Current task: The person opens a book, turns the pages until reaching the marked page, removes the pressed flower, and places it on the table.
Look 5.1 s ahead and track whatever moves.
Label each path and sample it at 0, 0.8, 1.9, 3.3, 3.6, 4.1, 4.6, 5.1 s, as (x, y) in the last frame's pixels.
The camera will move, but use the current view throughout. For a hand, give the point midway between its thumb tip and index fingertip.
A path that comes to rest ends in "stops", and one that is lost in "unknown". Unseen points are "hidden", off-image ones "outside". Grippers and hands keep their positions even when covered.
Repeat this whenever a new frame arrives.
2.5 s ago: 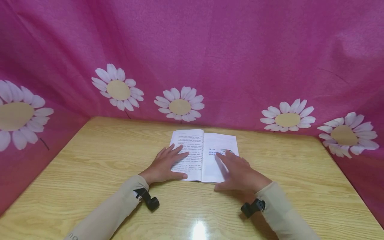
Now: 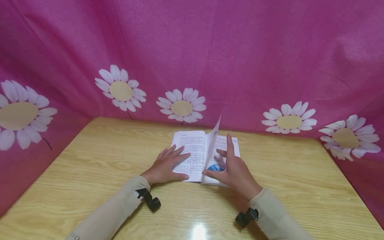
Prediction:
right hand: (217, 151) (203, 163) (197, 177) (202, 173) (214, 170) (223, 169) stops

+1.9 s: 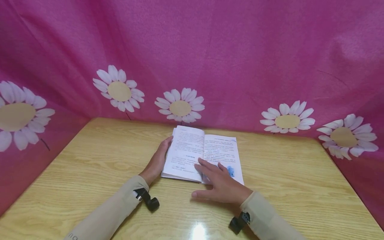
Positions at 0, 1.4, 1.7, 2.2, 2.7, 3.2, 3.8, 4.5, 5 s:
right hand: (196, 177) (200, 173) (212, 170) (222, 169) (222, 168) (221, 167) (217, 163) (217, 156) (216, 151)

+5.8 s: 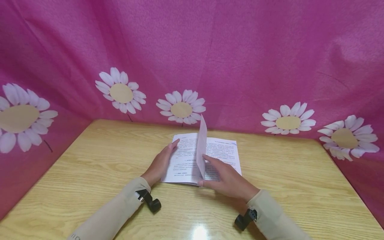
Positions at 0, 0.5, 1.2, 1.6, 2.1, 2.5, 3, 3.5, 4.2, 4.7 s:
left hand: (179, 140) (175, 138) (171, 139) (178, 142) (191, 160) (193, 163) (192, 164) unknown
right hand: (202, 166) (199, 171) (194, 177) (193, 179) (193, 180) (193, 181) (194, 180) (214, 164) unknown

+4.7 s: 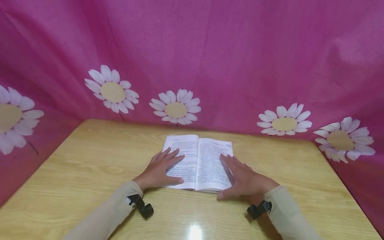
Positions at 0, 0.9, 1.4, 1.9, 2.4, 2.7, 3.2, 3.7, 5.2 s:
right hand: (221, 172) (213, 170) (213, 168) (223, 151) (206, 162) (201, 166) (197, 168) (193, 171) (189, 179)

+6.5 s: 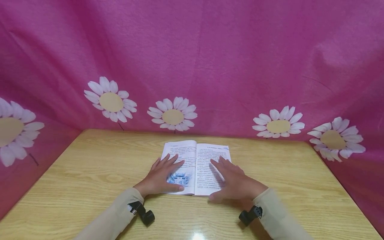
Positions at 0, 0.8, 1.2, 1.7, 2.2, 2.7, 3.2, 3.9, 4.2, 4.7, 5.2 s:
right hand: (211, 175) (219, 176) (220, 174) (216, 170) (217, 166) (216, 165) (217, 154) (218, 153) (215, 153) (197, 168) (192, 170)

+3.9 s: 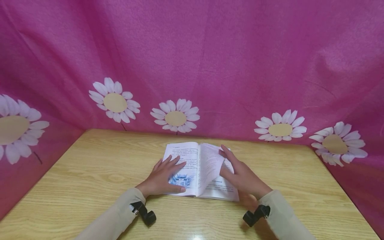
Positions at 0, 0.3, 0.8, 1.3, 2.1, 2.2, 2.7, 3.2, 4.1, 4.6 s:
right hand: (220, 155) (217, 155) (199, 170) (194, 172) (188, 179) (188, 180) (187, 182) (187, 182) (196, 173) (217, 168)

